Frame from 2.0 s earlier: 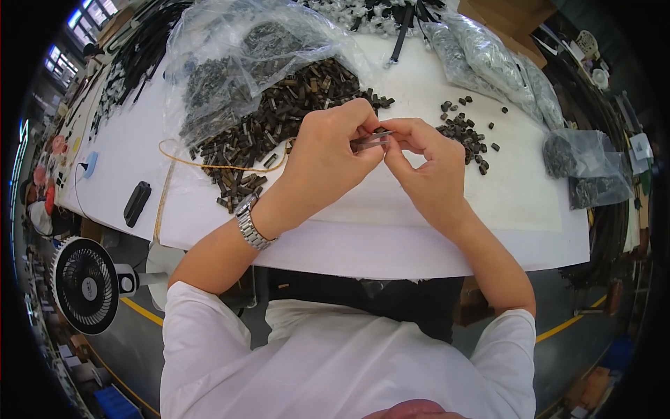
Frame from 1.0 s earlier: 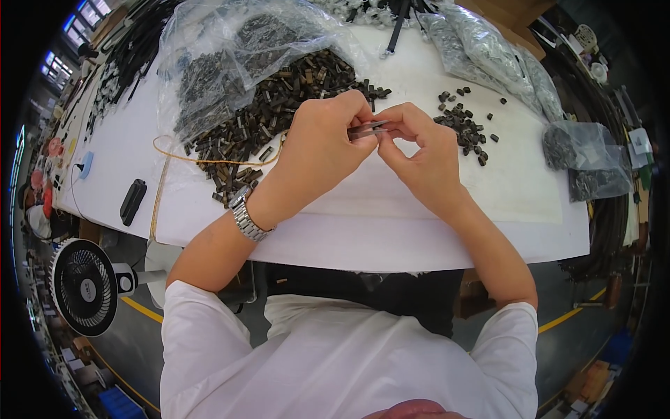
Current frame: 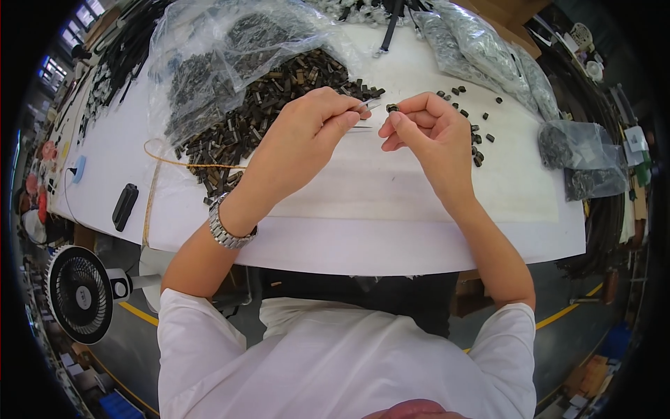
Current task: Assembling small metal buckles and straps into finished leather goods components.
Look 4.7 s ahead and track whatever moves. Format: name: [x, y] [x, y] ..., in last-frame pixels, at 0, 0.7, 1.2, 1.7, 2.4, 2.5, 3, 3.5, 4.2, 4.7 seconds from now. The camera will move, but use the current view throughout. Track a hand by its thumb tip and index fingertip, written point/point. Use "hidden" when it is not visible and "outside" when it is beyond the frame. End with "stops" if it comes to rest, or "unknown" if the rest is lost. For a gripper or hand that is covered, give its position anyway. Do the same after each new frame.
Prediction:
metal thread snips with yellow handle: [359, 108] [363, 121] [362, 124] [363, 127] [359, 142] [362, 144] [373, 141] [374, 126] stops
small dark leather loop: [392, 108] [389, 113] [380, 117] [381, 121] [377, 140] [380, 143] [390, 140] [385, 124] [384, 124] [386, 130]
left hand: [356, 115]/[360, 108] [360, 129]/[365, 114] [365, 136]/[364, 129] [359, 139]/[364, 126] [355, 138]/[349, 143] [357, 144]/[351, 152] [371, 139]/[365, 164] [372, 127]/[369, 141] [371, 132]/[365, 150] [369, 133]/[366, 156]
right hand: [395, 115]/[395, 115] [391, 124]/[395, 122] [380, 125]/[388, 122] [381, 130]/[390, 123] [383, 141]/[376, 136] [387, 141]/[376, 140] [407, 132]/[381, 132] [388, 130]/[382, 125] [393, 131]/[389, 139] [386, 143]/[375, 127]

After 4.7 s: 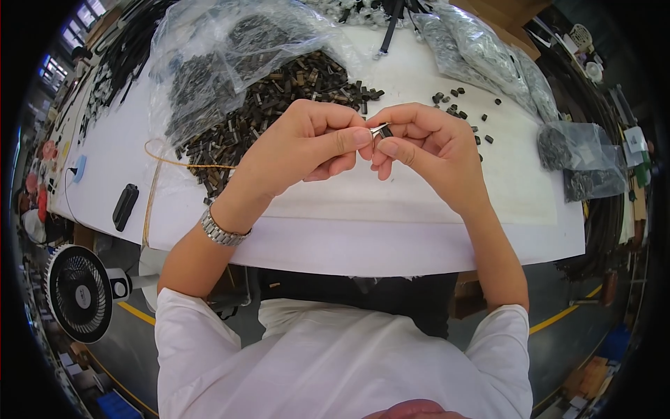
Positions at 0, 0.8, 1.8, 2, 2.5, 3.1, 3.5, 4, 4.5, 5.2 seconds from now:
metal thread snips with yellow handle: [372, 131] [374, 131] [338, 99] [348, 103] [335, 110] [338, 113] [346, 119] [351, 114] [362, 120] [376, 110]
small dark leather loop: [379, 93] [379, 93] [379, 93] [377, 92] [366, 129] [364, 124] [362, 128] [356, 126] [367, 122] [378, 117]
left hand: [369, 134]/[366, 156] [370, 138]/[369, 130] [347, 104]/[343, 105] [355, 108]/[349, 112] [363, 119]/[363, 113] [359, 129]/[355, 124] [357, 132]/[344, 131] [349, 124]/[340, 124] [359, 126]/[349, 125] [371, 126]/[362, 128]
right hand: [386, 144]/[375, 127] [390, 138]/[383, 116] [396, 100]/[390, 87] [392, 96]/[389, 89] [382, 120]/[366, 135] [380, 120]/[370, 132] [368, 129]/[367, 126] [366, 118]/[367, 122] [376, 117]/[372, 116] [403, 117]/[396, 112]

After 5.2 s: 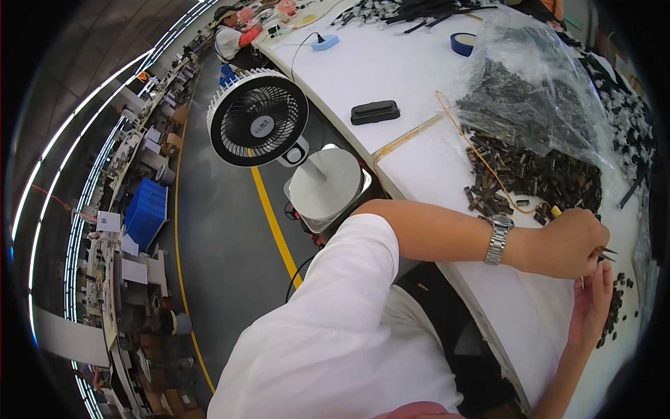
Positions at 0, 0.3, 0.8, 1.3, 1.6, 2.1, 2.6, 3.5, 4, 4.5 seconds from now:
metal thread snips with yellow handle: [600, 251] [597, 253] [598, 246] [597, 282] [582, 254] [582, 224] [586, 241] [579, 226] [581, 238] [578, 244]
small dark leather loop: [600, 259] [600, 259] [601, 259] [596, 262] [594, 264] [589, 267] [579, 277] [598, 261] [592, 254] [587, 252]
left hand: [590, 258]/[584, 253] [587, 257]/[583, 254] [588, 257]/[583, 252] [586, 268]/[587, 259] [583, 249]/[583, 246] [586, 260]/[582, 257] [576, 276]/[573, 267] [596, 252]/[598, 252] [586, 249]/[589, 243] [583, 248]/[584, 239]
right hand: [599, 268]/[598, 259] [603, 271]/[603, 259] [600, 270]/[599, 260] [607, 276]/[601, 260] [594, 258]/[587, 253] [591, 269]/[588, 267] [580, 279]/[579, 279] [599, 265]/[603, 256] [591, 260]/[593, 249] [585, 259]/[585, 254]

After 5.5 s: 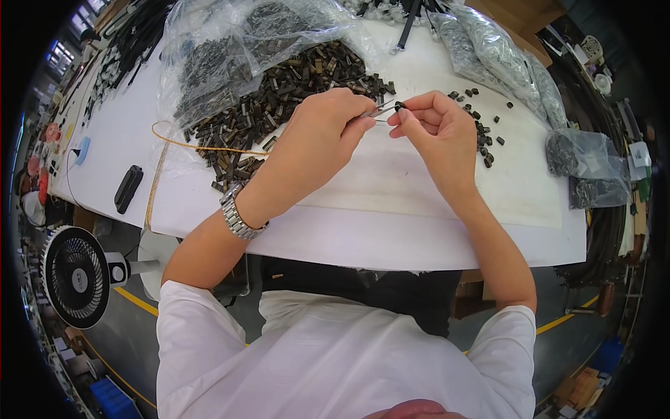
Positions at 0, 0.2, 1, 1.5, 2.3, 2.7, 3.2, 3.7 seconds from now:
metal thread snips with yellow handle: [373, 112] [371, 116] [377, 114] [377, 112] [372, 145] [383, 124] [339, 102] [367, 124]
small dark leather loop: [399, 106] [395, 108] [391, 110] [388, 111] [393, 146] [399, 118] [397, 114] [381, 124]
left hand: [369, 119]/[369, 107] [371, 121]/[371, 111] [376, 128]/[368, 127] [363, 122]/[366, 123] [370, 147]/[357, 162] [383, 129]/[379, 144] [367, 122]/[363, 117] [370, 122]/[366, 117]
right hand: [402, 112]/[404, 111] [397, 117]/[401, 113] [392, 120]/[396, 106] [385, 117]/[389, 109] [401, 146]/[382, 132] [414, 112]/[392, 114] [410, 112]/[396, 108] [392, 130]/[380, 120]

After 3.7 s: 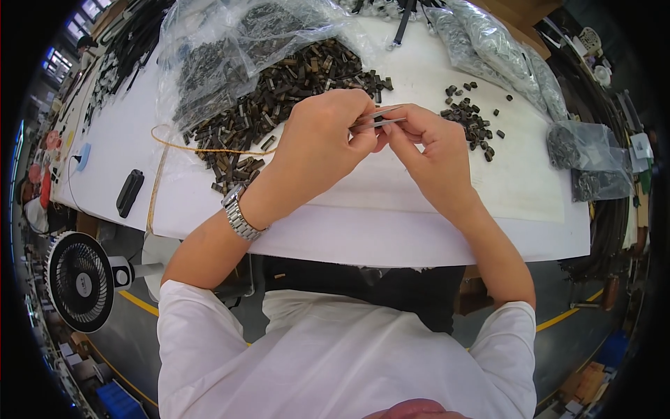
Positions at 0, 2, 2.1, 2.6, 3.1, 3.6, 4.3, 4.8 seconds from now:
small dark leather loop: [380, 120] hidden hidden [493, 103] [495, 108] [491, 110] [482, 111] [456, 112]
left hand: [369, 119]/[365, 114] [412, 232]/[410, 211] [367, 274]/[368, 262] [163, 270]/[151, 280] [158, 261]/[157, 270] [157, 260]/[156, 260] [159, 262]/[155, 260] [213, 281]/[216, 288]
right hand: [391, 126]/[380, 116] [504, 98]/[492, 96] [504, 99]/[492, 97] [494, 108]/[483, 106] [494, 111]/[484, 110] [490, 114]/[479, 113] [482, 115]/[471, 113] [458, 117]/[443, 123]

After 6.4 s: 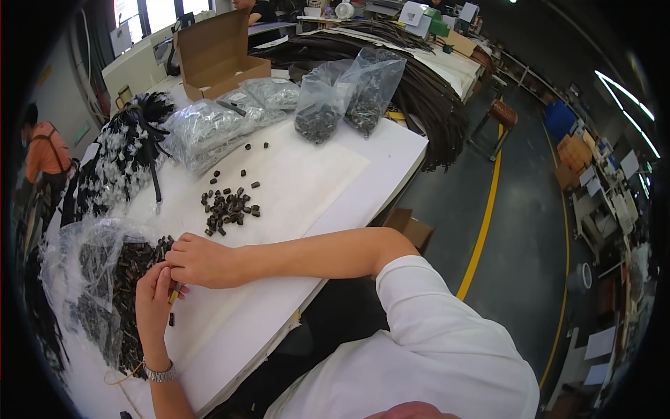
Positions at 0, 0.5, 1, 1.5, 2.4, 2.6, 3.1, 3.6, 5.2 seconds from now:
metal thread snips with yellow handle: [171, 287] [136, 269] [141, 263] [157, 273] [165, 269] [164, 269] [168, 271] [161, 279] [155, 295]
small dark leather loop: hidden hidden hidden [167, 262] [178, 264] [179, 266] [181, 277] hidden [185, 297]
left hand: [165, 266]/[176, 271] [132, 262]/[140, 258] [141, 263]/[147, 263] [162, 266]/[158, 259] [172, 269]/[178, 268] [171, 270]/[178, 268] [178, 278]/[181, 277] [165, 276]/[162, 286] [178, 295]/[174, 293]
right hand: [186, 278]/[183, 277] [166, 244]/[165, 234] [173, 247]/[166, 244] [171, 257]/[174, 261] [174, 251]/[174, 257] [174, 253]/[175, 257] [177, 269]/[177, 271] [171, 267]/[178, 266] [182, 292]/[186, 293]

